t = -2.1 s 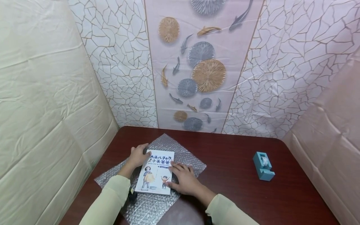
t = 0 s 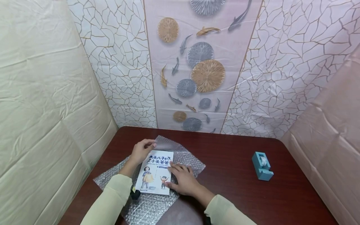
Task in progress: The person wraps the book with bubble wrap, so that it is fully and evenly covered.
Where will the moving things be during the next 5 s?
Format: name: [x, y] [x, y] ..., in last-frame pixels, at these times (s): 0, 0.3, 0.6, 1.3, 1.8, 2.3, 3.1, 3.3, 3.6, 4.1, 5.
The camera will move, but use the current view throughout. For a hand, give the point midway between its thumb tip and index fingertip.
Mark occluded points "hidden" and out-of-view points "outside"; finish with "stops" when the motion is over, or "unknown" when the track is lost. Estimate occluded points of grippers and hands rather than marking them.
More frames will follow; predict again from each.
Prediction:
left hand: [160, 142] [159, 145] [159, 150] [157, 160] [160, 162] [162, 161] [162, 162] [163, 163] [163, 164] [163, 163] [160, 172]

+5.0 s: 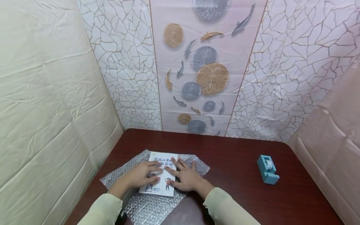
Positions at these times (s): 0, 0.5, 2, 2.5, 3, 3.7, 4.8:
left hand: [165, 173] [163, 194] [155, 221] [155, 214] [157, 199] [164, 187] [166, 168]

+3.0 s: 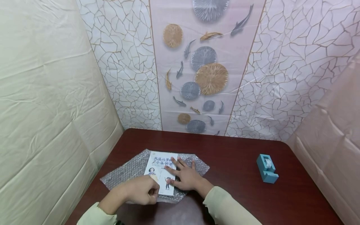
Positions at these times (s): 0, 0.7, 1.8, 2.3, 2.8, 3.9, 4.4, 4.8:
left hand: [157, 198] [164, 186] [166, 167] [167, 167] [168, 168] [167, 165] [167, 167] [161, 171]

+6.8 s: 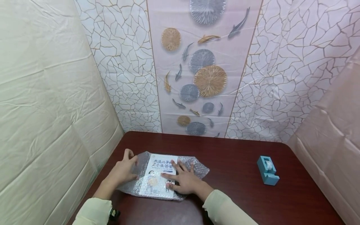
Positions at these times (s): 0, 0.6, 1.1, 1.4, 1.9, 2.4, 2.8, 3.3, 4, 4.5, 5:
clear bubble wrap sheet: [159, 177] [162, 177] [164, 176] stops
left hand: [142, 170] [148, 163] [154, 159] [157, 159] [165, 162] [169, 167] [170, 170] [170, 171] [168, 168] [173, 175] [175, 178]

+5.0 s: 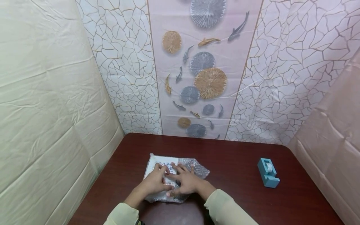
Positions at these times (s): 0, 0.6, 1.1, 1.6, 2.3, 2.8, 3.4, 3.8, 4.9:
left hand: [175, 180] [176, 180] [174, 182] [170, 180] [168, 173] [171, 176] [174, 177] [176, 175] [178, 176]

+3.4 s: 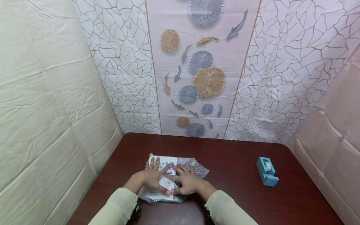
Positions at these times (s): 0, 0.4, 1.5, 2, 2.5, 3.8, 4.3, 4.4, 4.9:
right hand: [171, 181] [171, 180] [177, 176] [200, 162] [205, 164] [181, 156] [177, 157] stops

